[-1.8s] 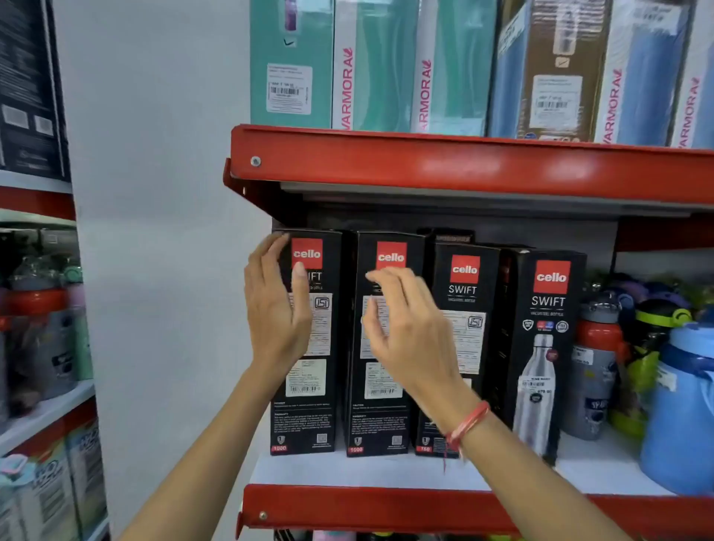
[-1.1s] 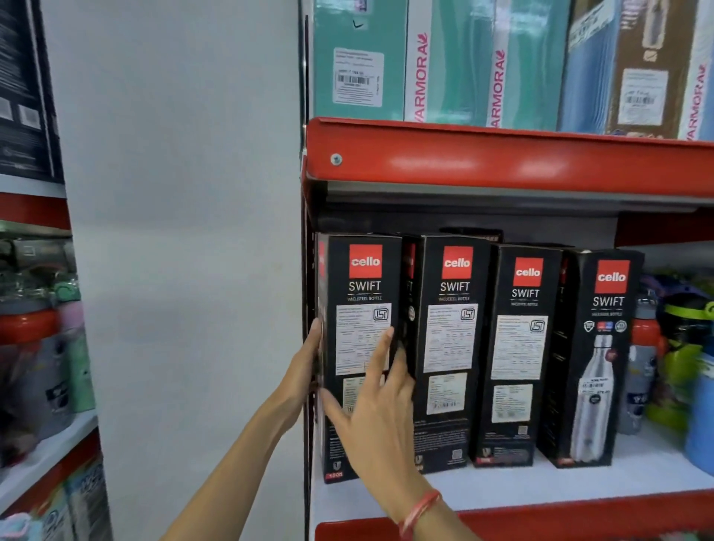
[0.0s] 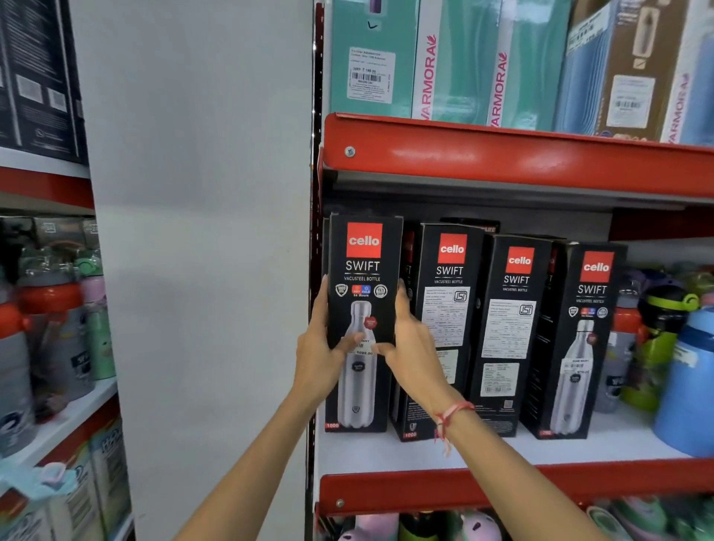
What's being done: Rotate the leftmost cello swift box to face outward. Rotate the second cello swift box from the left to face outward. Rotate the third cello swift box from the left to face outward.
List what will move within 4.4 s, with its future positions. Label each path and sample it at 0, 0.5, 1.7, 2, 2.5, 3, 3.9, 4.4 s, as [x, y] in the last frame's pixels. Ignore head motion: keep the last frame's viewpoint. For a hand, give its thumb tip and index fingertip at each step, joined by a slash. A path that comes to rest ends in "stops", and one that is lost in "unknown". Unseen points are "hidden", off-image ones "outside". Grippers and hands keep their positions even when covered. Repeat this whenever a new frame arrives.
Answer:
tall black Cello Swift box: [440, 332] [440, 332] [452, 321] [443, 327] stops
shorter black Cello Swift box: [508, 336] [508, 336] [508, 336] [508, 336] [511, 335] [532, 346] [510, 329] [511, 330]
left hand: [363, 330]/[328, 279] [364, 332]/[329, 287] [461, 342]/[413, 284] [436, 345]/[405, 297] [417, 355]/[408, 295] [493, 353]/[462, 312] [495, 349]/[476, 321] [479, 364]/[467, 310]
right hand: [375, 345]/[401, 275] [407, 321]/[468, 294] [466, 333]/[481, 260] [466, 324]/[486, 270] [487, 314]/[522, 279] [505, 345]/[576, 284] [528, 330]/[556, 269] [527, 326]/[550, 268]

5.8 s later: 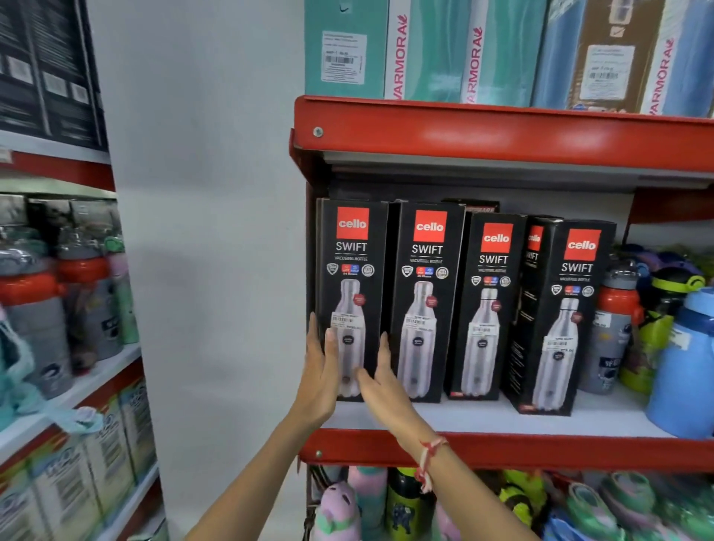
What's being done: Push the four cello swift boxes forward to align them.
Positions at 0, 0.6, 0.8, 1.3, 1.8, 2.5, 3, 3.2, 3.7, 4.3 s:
tall black Cello Swift box: [349, 301] [355, 321] [355, 306] [354, 314] stops
tall black Cello Swift box: [423, 303] [423, 303] [423, 303] [423, 303] [427, 303] [440, 312] stops
shorter black Cello Swift box: [486, 308] [486, 308] [486, 308] [486, 308] [486, 308] [486, 308] [486, 308] [486, 308] [502, 315] [525, 324]
left hand: [337, 327]/[316, 309] [295, 380]/[316, 348] [296, 374]/[313, 340] [431, 379]/[415, 350] [427, 349]/[393, 348] [412, 387]/[397, 385] [476, 370]/[473, 356] [524, 366]/[483, 352] [514, 361]/[470, 357] [528, 390]/[491, 377]
right hand: [356, 361]/[384, 326] [363, 400]/[391, 357] [363, 395]/[392, 350] [441, 368]/[449, 350] [451, 364]/[452, 344] [488, 405]/[475, 373] [521, 374]/[507, 353] [518, 362]/[513, 352] [530, 363]/[519, 349] [563, 390]/[539, 373]

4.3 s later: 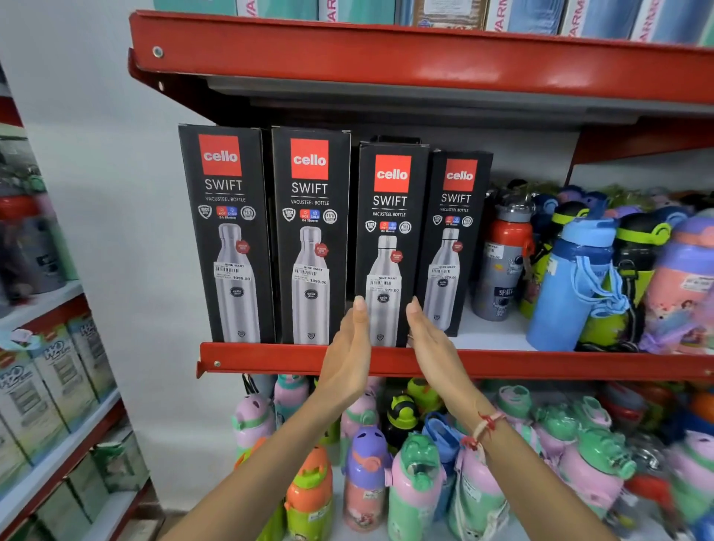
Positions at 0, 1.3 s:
shorter black Cello Swift box: [451, 245] [464, 255]
left hand: [364, 300]/[359, 296] [448, 304]/[426, 299]
right hand: [410, 304]/[410, 294] [481, 301]/[484, 285]

